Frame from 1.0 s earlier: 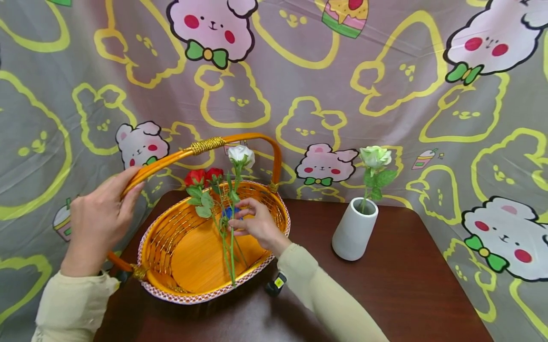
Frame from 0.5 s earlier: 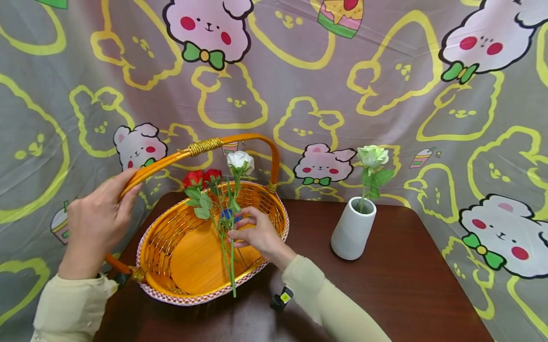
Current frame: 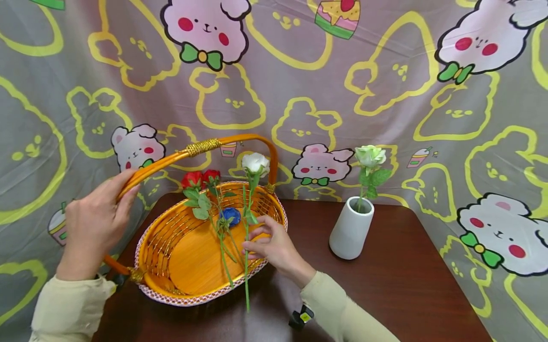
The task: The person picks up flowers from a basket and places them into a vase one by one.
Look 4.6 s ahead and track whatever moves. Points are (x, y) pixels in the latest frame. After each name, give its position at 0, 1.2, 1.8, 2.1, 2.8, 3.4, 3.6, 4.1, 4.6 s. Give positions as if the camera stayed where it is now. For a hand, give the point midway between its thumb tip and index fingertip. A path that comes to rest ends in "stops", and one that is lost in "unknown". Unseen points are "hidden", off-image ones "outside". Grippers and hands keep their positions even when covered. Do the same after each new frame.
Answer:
white rose: (249, 211) (331, 190) (381, 180) (395, 181) (410, 183) (421, 185) (423, 184) (428, 186) (422, 183)
left hand: (135, 178) (134, 178) (134, 178) (135, 178) (140, 184) (338, 256) (339, 234) (350, 225) (342, 227)
right hand: (245, 235) (323, 218) (361, 210) (372, 210) (388, 210) (399, 207) (401, 207) (404, 210) (397, 208)

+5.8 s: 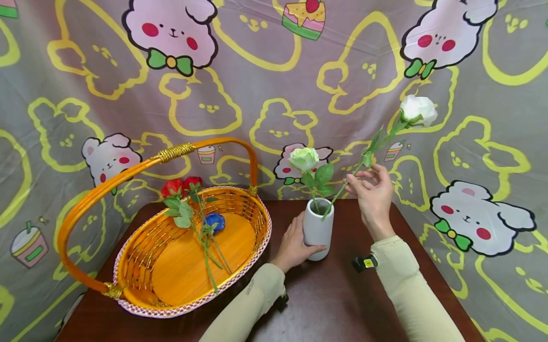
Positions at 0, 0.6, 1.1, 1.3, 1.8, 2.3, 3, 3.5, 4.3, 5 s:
white rose: (379, 144) (362, 145) (356, 153) (355, 154) (349, 155) (347, 156) (345, 155) (344, 156) (339, 155) (338, 155)
left hand: (317, 229) (316, 229) (316, 229) (316, 229) (316, 228) (316, 228) (316, 229) (316, 228) (296, 259) (93, 181)
right hand: (357, 170) (344, 170) (343, 179) (341, 181) (334, 186) stops

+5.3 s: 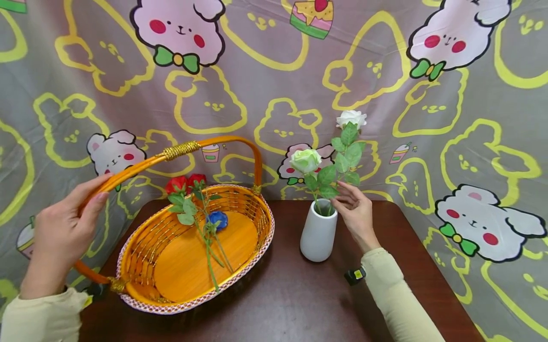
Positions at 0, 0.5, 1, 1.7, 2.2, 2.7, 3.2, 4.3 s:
right hand: (335, 191) (336, 191) (340, 199) (354, 199) (337, 190) (334, 196) (348, 203) (212, 213)

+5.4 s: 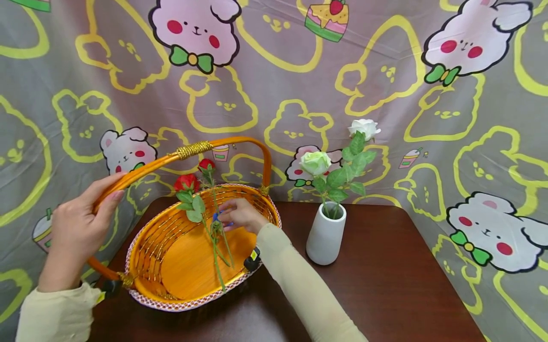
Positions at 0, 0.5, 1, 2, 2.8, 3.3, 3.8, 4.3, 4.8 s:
red rose: (216, 203) (225, 199) (235, 212) (282, 205) (351, 181) (381, 175) (423, 165) (426, 167) (404, 170)
right hand: (217, 215) (226, 212) (235, 233) (274, 247) (327, 209) (349, 198) (378, 188) (381, 187) (368, 192)

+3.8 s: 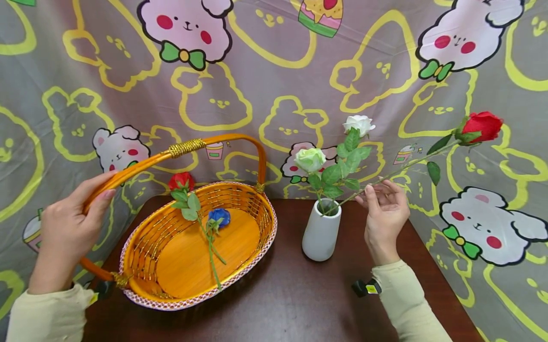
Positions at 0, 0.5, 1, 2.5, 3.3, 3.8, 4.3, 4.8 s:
red rose: (416, 161) (419, 164) (398, 167) (379, 167) (368, 170) (369, 174) stops
right hand: (373, 184) (375, 184) (363, 189) (354, 195) (346, 200) (345, 204) (348, 201) (345, 204)

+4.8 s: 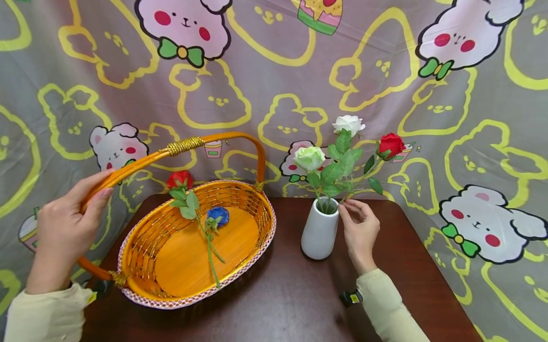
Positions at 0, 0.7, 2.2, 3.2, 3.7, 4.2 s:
blue rose: (210, 234) (210, 234) (209, 234) (215, 213) (225, 212) (234, 210)
right hand: (344, 203) (273, 215) (202, 242) (217, 220) (225, 220) (233, 216)

